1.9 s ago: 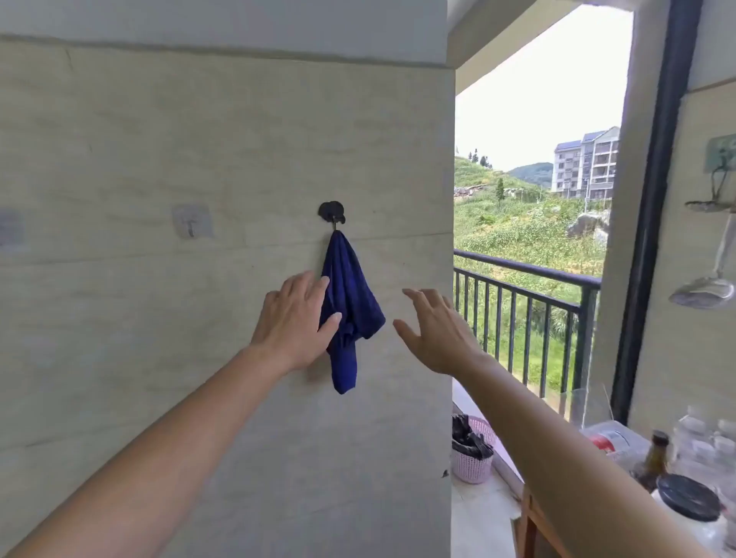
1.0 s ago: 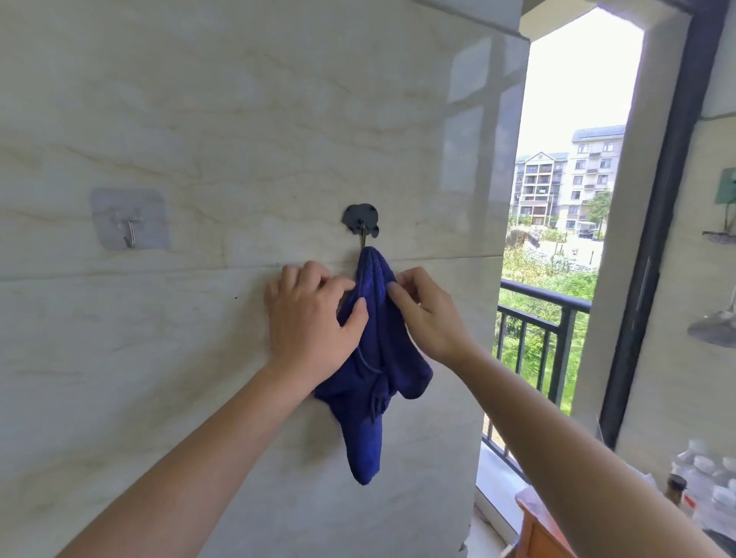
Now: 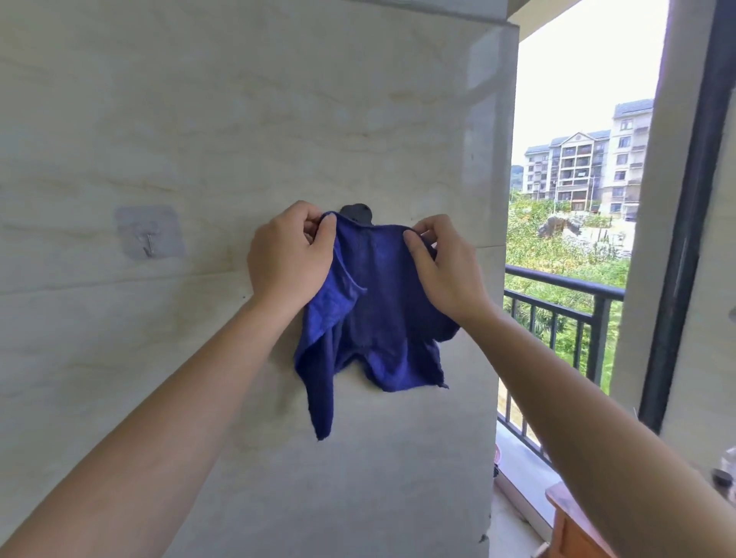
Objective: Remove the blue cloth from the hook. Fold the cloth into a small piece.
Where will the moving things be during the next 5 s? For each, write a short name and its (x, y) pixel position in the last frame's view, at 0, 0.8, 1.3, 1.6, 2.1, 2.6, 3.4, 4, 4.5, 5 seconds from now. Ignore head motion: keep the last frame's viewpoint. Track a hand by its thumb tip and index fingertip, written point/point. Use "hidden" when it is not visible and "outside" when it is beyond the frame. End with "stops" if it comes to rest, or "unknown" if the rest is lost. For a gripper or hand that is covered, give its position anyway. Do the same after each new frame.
blue cloth: (370, 308) outside hidden hidden hidden hidden hidden hidden hidden hidden
left hand: (327, 212)/(324, 227) (497, 548)/outside unknown
right hand: (411, 233)/(414, 235) outside unknown

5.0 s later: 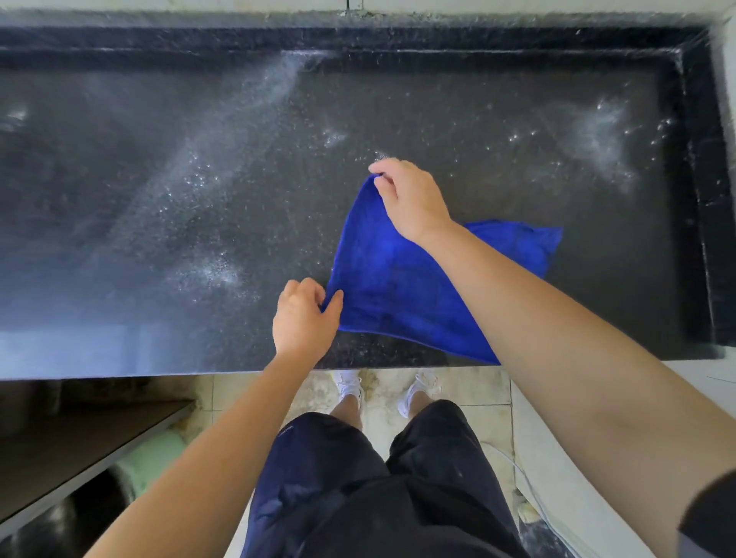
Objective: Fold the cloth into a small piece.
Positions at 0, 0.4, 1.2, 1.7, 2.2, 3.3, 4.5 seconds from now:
blue cloth: (425, 282) (422, 281) (441, 272) (453, 277) (424, 271) (388, 289) (431, 297)
left hand: (337, 292)/(322, 306) (361, 309)/(355, 287) (523, 363)/(493, 324) (515, 361)/(522, 351) (375, 306)/(367, 295) (332, 333)/(317, 312) (385, 306)/(370, 298)
right hand: (385, 180)/(375, 167) (509, 234)/(499, 214) (566, 241)/(567, 231) (581, 241)/(583, 229) (488, 175)/(481, 157) (416, 370)/(406, 358) (474, 319)/(471, 316)

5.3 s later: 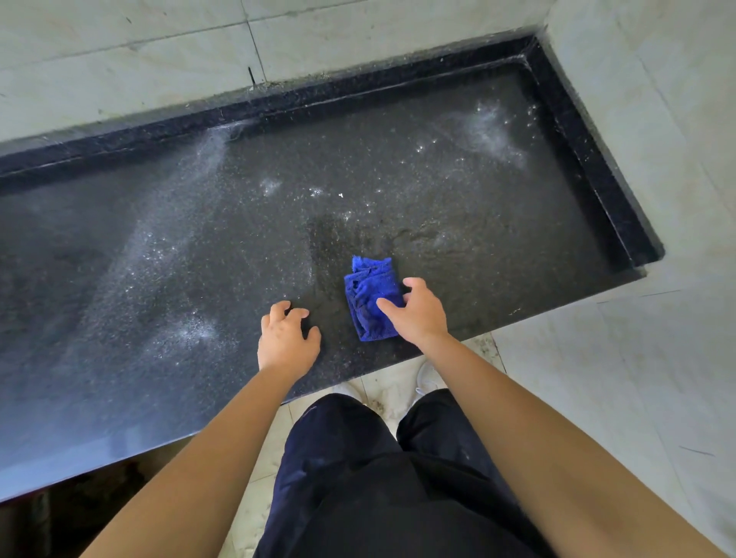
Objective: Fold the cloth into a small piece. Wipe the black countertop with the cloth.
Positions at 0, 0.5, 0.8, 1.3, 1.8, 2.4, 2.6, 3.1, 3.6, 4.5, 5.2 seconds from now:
blue cloth: (373, 299) (511, 269) (516, 291) (492, 239) (532, 260) (547, 261) (568, 227) (549, 264) (574, 210) (498, 244) (547, 237)
left hand: (313, 326)/(304, 310) (395, 305)/(385, 281) (453, 296)/(438, 272) (450, 303)/(432, 278) stops
right hand: (383, 300)/(405, 282) (519, 275)/(520, 272) (536, 323)/(525, 303) (474, 259)/(485, 229) (522, 277)/(527, 248) (545, 271)/(552, 247) (556, 231)/(575, 215) (538, 277)/(579, 251) (547, 220)/(558, 198) (494, 264)/(485, 242) (531, 254)/(541, 225)

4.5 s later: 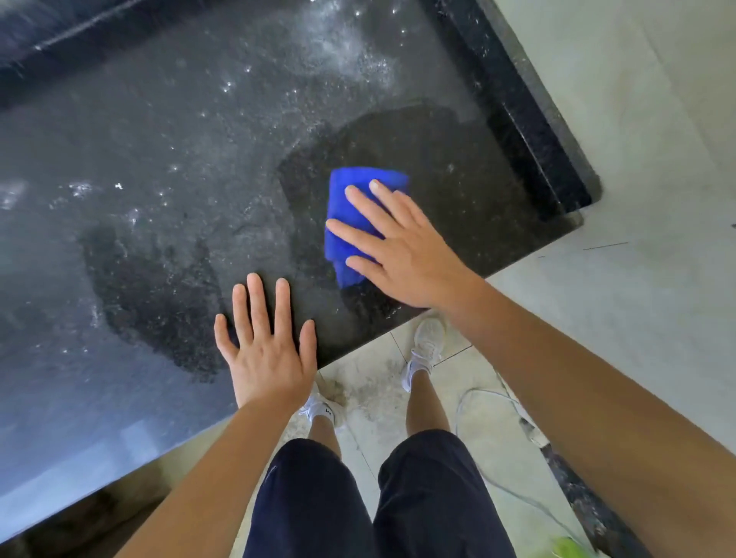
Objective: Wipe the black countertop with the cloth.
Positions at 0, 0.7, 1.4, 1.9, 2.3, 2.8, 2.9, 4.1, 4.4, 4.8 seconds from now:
blue cloth: (360, 219) (430, 194) (312, 274) (275, 350) (427, 174) (451, 191) (459, 161) (313, 23) outside outside
left hand: (300, 323)/(272, 286) (301, 322)/(274, 284) (172, 362)/(142, 338) (177, 351)/(153, 321) (253, 280)/(225, 246) (267, 189)/(229, 149) (269, 190)/(230, 149) (268, 191)/(226, 157) (269, 191)/(227, 160) (270, 193)/(229, 163)
right hand: (356, 251)/(342, 218) (410, 224)/(422, 175) (311, 305)/(301, 262) (268, 387)/(255, 343) (402, 192)/(430, 154) (432, 211)/(453, 176) (434, 180)/(459, 144) (302, 53)/(307, 14) outside (314, 5)/outside

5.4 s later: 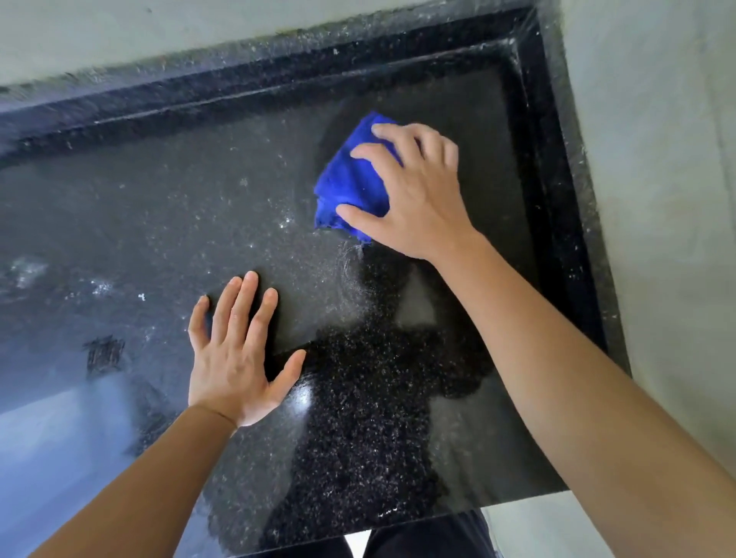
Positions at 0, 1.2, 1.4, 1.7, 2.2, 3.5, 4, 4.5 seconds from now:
blue cloth: (362, 178) (334, 241) (347, 185) (356, 138) (352, 304) (271, 142) (311, 350) (294, 287)
left hand: (297, 347)/(265, 292) (302, 352)/(268, 292) (301, 350)/(266, 291) (302, 350)/(268, 288) (227, 320)/(216, 286) (213, 300)/(185, 261) stops
right hand: (348, 203)/(364, 157) (322, 259)/(343, 228) (345, 190)/(367, 167) (355, 148)/(373, 118) (356, 308)/(363, 277) (269, 142)/(279, 112) (315, 358)/(308, 330) (292, 304)/(300, 266)

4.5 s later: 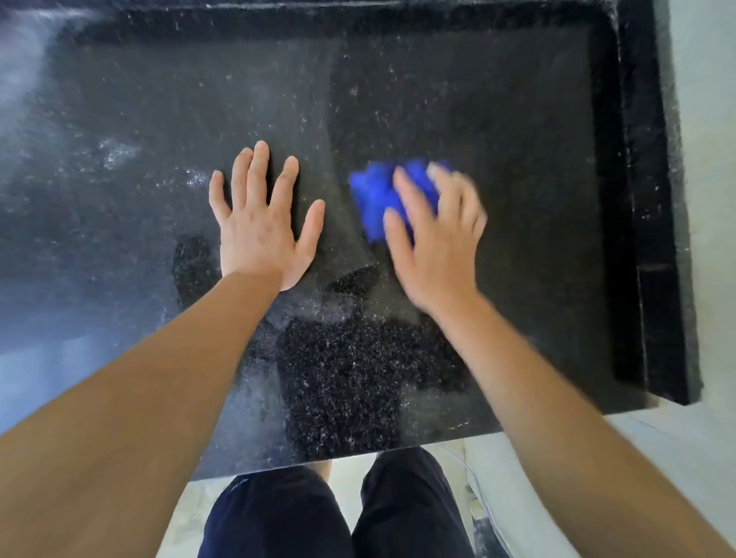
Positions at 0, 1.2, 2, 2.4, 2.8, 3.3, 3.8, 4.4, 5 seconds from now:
blue cloth: (397, 198) (409, 173) (357, 27) (302, 122) (138, 64) (236, 27) (322, 48) (288, 79) (268, 258)
left hand: (312, 202)/(283, 162) (219, 186)/(187, 141) (176, 187)/(138, 149) (177, 188)/(139, 151) (181, 190)/(140, 150) (179, 188)/(140, 150) (180, 188)/(140, 150) (189, 192)/(141, 148) (138, 298)/(101, 254)
right hand: (396, 213)/(404, 180) (414, 184)/(422, 149) (350, 36)/(377, 8) (310, 129)/(309, 98) (147, 73)/(146, 44) (236, 37)/(255, 18) (313, 68)/(353, 32) (287, 93)/(290, 53) (272, 278)/(261, 242)

